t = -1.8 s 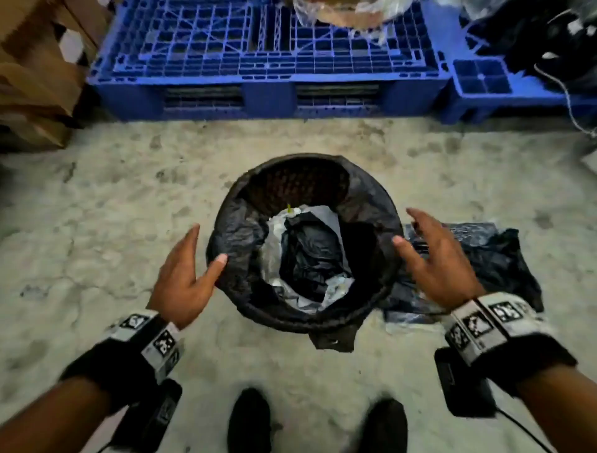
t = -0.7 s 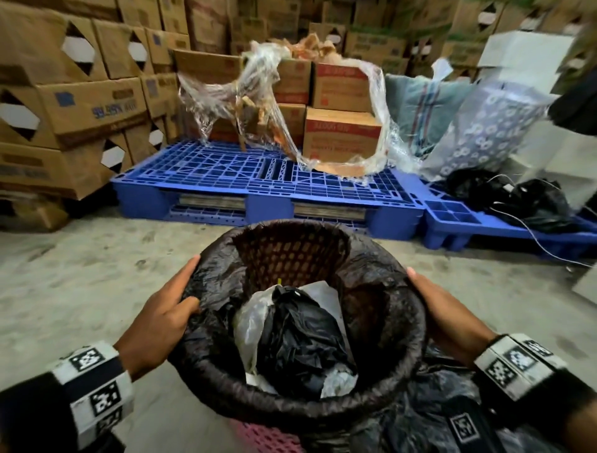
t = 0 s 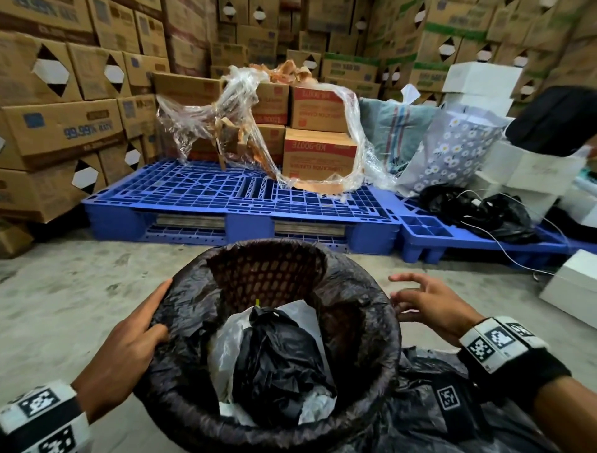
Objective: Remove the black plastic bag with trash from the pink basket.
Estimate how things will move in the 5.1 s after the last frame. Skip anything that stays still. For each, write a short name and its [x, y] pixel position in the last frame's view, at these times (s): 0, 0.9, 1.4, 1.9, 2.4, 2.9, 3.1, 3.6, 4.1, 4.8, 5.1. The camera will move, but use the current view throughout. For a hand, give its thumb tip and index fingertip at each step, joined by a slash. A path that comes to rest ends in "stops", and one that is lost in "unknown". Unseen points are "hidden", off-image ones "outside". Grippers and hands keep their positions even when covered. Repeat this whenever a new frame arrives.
black plastic bag filled with trash: [271, 350] [275, 352] [262, 356] [235, 354] [258, 349] [256, 359] [257, 359] [257, 358] [268, 352] [259, 356] [263, 361]
pink plastic mesh basket: [271, 360] [277, 367] [320, 357] [278, 363] stops
left hand: [167, 329]/[178, 272] [169, 328]/[185, 274] [147, 308]/[159, 307] [170, 233]/[169, 207] [267, 262]/[293, 260] [198, 268]/[175, 268] [189, 275]/[163, 268] [191, 249]/[169, 264] [289, 243]/[274, 281] [268, 277]/[248, 300] [273, 291]/[279, 289]
right hand: [392, 297]/[386, 283] [400, 285]/[392, 266] [289, 257]/[268, 234] [273, 245]/[251, 204] [279, 285]/[267, 287] [351, 284]/[377, 293] [359, 271]/[388, 284] [334, 262]/[330, 241] [296, 241]/[300, 233] [281, 297]/[274, 294] [285, 286]/[284, 292]

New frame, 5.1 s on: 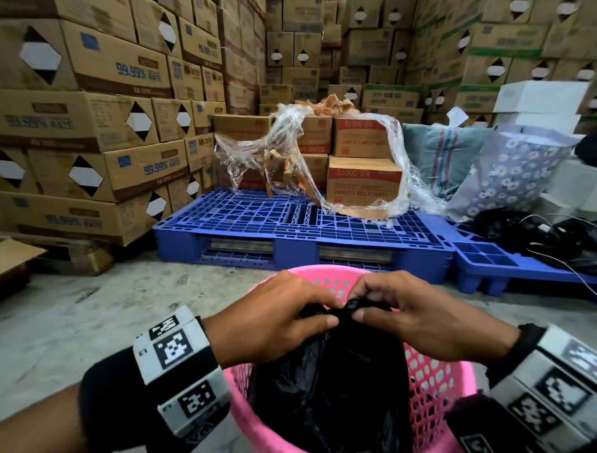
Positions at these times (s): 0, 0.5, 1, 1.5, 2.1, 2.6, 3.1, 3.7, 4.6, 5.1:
black plastic bag filled with trash: [331, 388] [334, 388] [330, 395] [340, 403] [337, 400] [331, 403] [331, 402] [333, 399] [346, 367] [409, 3]
left hand: [340, 318]/[344, 316] [335, 293]/[338, 310] [264, 352]/[268, 354] [297, 295]/[289, 319] [341, 307]/[344, 329] [335, 324]/[331, 318] [329, 314]/[331, 327] [283, 330]/[292, 329] [322, 313]/[327, 317] outside/[345, 5]
right hand: [349, 314]/[350, 319] [340, 311]/[351, 316] [459, 360]/[488, 383] [438, 324]/[445, 345] [346, 311]/[336, 325] [342, 326]/[339, 333] [340, 330]/[341, 324] [412, 334]/[417, 345] [430, 347]/[402, 305] [545, 90]/[509, 108]

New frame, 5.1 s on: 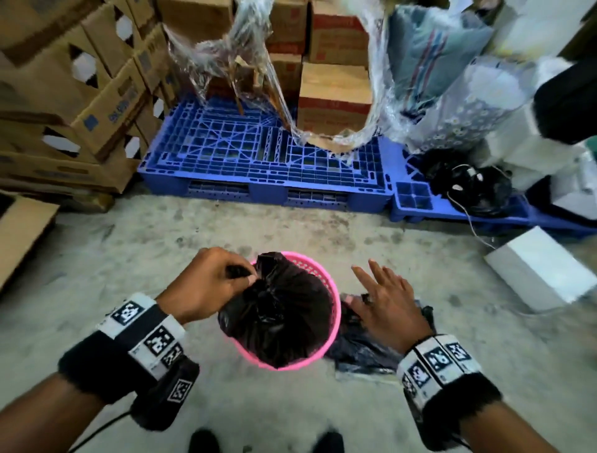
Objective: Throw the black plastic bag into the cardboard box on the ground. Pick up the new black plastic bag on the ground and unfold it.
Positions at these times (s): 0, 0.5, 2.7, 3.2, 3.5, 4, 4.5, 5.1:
black plastic bag filled with trash: [278, 313] hidden outside hidden hidden hidden hidden hidden
new empty black plastic bag: [368, 344] [368, 344] [368, 344] [368, 344] [368, 344] [368, 344] [378, 345] [412, 353]

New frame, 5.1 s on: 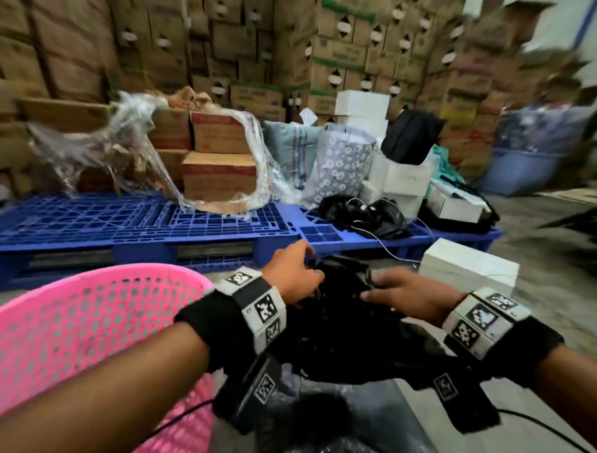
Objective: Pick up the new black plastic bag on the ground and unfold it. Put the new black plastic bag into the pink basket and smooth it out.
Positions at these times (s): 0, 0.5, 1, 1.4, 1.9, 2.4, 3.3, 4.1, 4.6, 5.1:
new empty black plastic bag: [350, 327] [201, 231] outside [25, 228] [56, 323] [79, 346] [36, 375] [19, 404] outside outside
left hand: [322, 276]/[317, 263] [125, 203]/[123, 186] outside/[5, 221] [63, 238]/[55, 227] [43, 276]/[58, 210] [25, 318]/[39, 315] outside outside outside outside
right hand: [362, 297]/[374, 308] [211, 228]/[200, 160] outside/[44, 256] [37, 192]/[94, 153] [86, 305]/[117, 308] [127, 313]/[136, 292] [94, 344]/[122, 335] [106, 407]/[68, 361] [36, 391]/[62, 384] [104, 422]/[164, 408]

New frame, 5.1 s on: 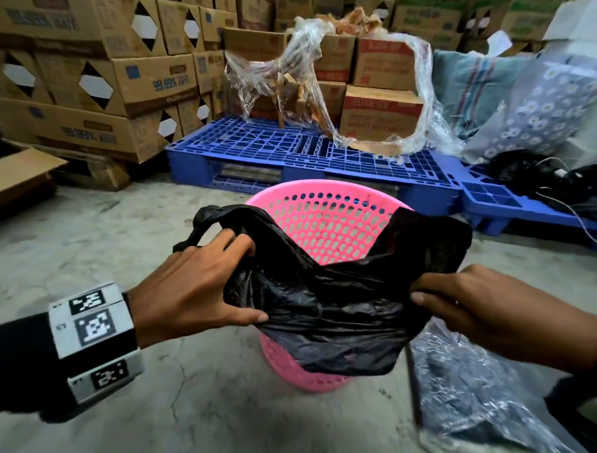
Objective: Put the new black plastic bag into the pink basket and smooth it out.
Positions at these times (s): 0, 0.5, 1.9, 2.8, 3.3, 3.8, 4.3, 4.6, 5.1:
pink plastic mesh basket: [322, 285] [322, 285] [322, 285] [322, 285] [316, 283] [308, 284] [315, 277] [319, 299] [317, 308]
new empty black plastic bag: [331, 299] [335, 290] [335, 283] [332, 271] [300, 268] [291, 265] [284, 222] [314, 233] [303, 242]
left hand: [269, 323]/[254, 261] [252, 304]/[239, 299] [245, 223]/[237, 222] [253, 197]/[245, 217] [228, 212]/[227, 203] [269, 316]/[260, 299] [307, 287]/[292, 262] [285, 282]/[283, 238] [265, 332]/[252, 308]
right hand: [421, 299]/[431, 308] [429, 297]/[466, 329] [436, 251]/[431, 262] [418, 242]/[414, 252] [425, 317]/[404, 331] [400, 289]/[393, 270] [391, 278]/[385, 265] [320, 358]/[340, 342] [398, 259]/[400, 265]

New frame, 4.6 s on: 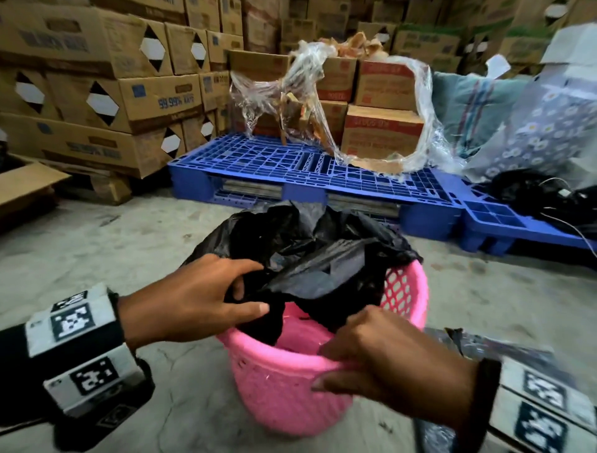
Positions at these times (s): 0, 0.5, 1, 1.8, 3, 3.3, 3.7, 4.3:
pink plastic mesh basket: [312, 327] [310, 337] [306, 335] [306, 335] [314, 334] [316, 344] [319, 342] [318, 349]
new empty black plastic bag: [308, 257] [296, 266] [319, 269] [310, 289] [328, 300] [324, 304] [333, 307] [325, 324]
left hand: [275, 309]/[277, 261] [251, 366]/[239, 339] [228, 337]/[223, 322] [212, 281]/[206, 282] [218, 247]/[215, 255] [214, 252]/[214, 261] [217, 290]/[224, 288] [267, 275]/[243, 227]
right hand: [309, 396]/[334, 377] [397, 284]/[398, 290] [412, 350]/[416, 336] [410, 342]/[398, 319] [440, 397]/[412, 363] [463, 402]/[435, 362] [447, 392]/[419, 360] [346, 351]/[294, 256]

